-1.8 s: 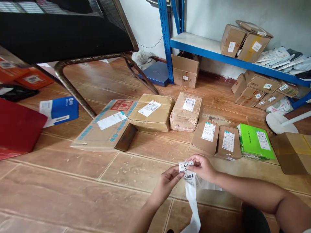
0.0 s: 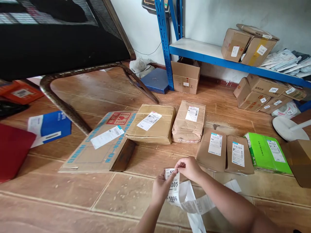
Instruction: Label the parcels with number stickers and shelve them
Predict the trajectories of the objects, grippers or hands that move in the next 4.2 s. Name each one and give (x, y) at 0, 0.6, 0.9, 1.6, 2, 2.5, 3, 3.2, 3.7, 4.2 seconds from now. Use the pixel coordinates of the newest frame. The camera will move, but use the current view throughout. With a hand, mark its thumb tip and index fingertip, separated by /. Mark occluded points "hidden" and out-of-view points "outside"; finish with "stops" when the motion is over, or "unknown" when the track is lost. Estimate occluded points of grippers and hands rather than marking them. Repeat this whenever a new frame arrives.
strip of number stickers: (174, 191) (178, 205) (170, 197) (155, 192) (146, 198) outside (115, 209) (125, 210) (130, 201) (131, 221)
number sticker 5004: (172, 172) (184, 141) (182, 143) stops
number sticker 5005: (173, 184) (177, 188) (166, 181) (152, 180) (144, 167) (159, 143) (153, 144) stops
number sticker 5006: (173, 198) (179, 200) (170, 193) (154, 191) (143, 180) (107, 220) (112, 194) (119, 195) (124, 189) (119, 189)
left hand: (178, 170)/(174, 172) (176, 185)/(172, 194) (164, 180)/(167, 182) (151, 175)/(155, 177) (146, 180)/(145, 184) (101, 224)/(113, 224) (96, 200)/(112, 200) (107, 197)/(115, 194) (114, 192)/(118, 192) (109, 191)/(112, 193)
right hand: (176, 170)/(173, 171) (187, 140)/(188, 140) (172, 149)/(174, 150) (152, 177)/(156, 173) (154, 160)/(151, 161) (161, 139)/(165, 142) (103, 199)/(116, 193) (108, 197)/(122, 195) (119, 191)/(130, 192) (120, 204)/(132, 205)

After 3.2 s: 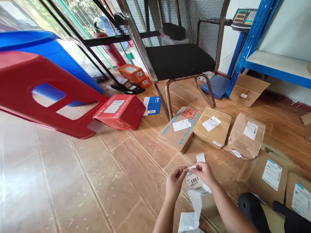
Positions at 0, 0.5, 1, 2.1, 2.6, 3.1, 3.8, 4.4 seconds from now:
strip of number stickers: (194, 184) (197, 179) (191, 193) (200, 139) hidden hidden hidden hidden
number sticker 5006: (191, 170) (194, 167) (186, 164) hidden hidden hidden hidden hidden
left hand: (187, 168)/(186, 167) (190, 167)/(189, 167) (181, 163)/(181, 165) (187, 139)/(195, 136) unknown
right hand: (189, 169)/(191, 171) (194, 168)/(194, 171) (187, 176)/(189, 181) (189, 131)/(192, 137) unknown

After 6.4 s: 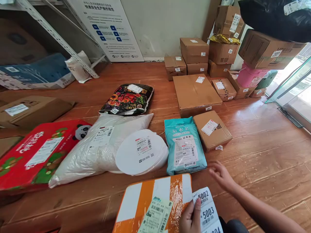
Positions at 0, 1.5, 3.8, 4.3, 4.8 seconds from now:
strip of number stickers: (207, 212) (214, 214) outside outside outside
number sticker 5002: (202, 195) (204, 177) hidden hidden hidden
number sticker 5003: (207, 213) (209, 191) outside (100, 183) (70, 209)
number sticker 5004: (214, 230) (214, 208) outside outside outside
left hand: (198, 199)/(202, 202) (211, 197)/(210, 198) outside outside outside
right hand: (210, 169)/(207, 168) (206, 171)/(208, 173) outside (121, 168)/(121, 170) (89, 204)/(95, 184)

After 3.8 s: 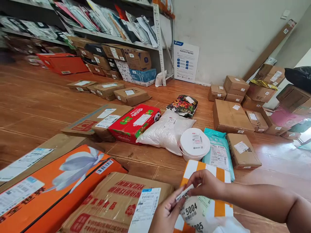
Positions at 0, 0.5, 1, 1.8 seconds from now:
strip of number stickers: (193, 212) (192, 215) (180, 221) (146, 218)
number sticker 5003: (185, 193) (186, 145) (179, 148) (181, 148)
number sticker 5004: (190, 209) (185, 206) (180, 204) (149, 185)
left hand: (186, 198)/(188, 190) (181, 206)/(177, 216) (166, 207)/(172, 218) (148, 182)/(147, 194)
right hand: (182, 201)/(185, 190) (188, 144)/(187, 145) (175, 154)/(176, 146) (148, 185)/(155, 183)

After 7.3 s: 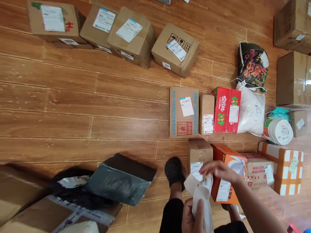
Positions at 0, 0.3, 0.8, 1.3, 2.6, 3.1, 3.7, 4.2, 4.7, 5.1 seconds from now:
strip of number stickers: (202, 197) (197, 200) (194, 208) (187, 208) (176, 203) (212, 214) outside outside outside outside
right hand: (209, 167)/(203, 168) (200, 201)/(195, 183) (192, 199)/(192, 189) (189, 208)/(188, 198) (178, 134)/(179, 135) (225, 213)/(210, 200) outside outside outside outside

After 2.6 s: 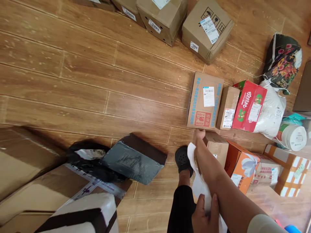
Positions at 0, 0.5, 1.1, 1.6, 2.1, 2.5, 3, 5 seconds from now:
strip of number stickers: (200, 188) (233, 203) outside outside outside outside outside (268, 203)
left hand: (213, 194)/(214, 197) (237, 204)/(233, 210) outside outside outside outside outside unknown
right hand: (194, 123)/(194, 124) (250, 205)/(230, 190) outside outside outside outside outside (273, 204)/(265, 198)

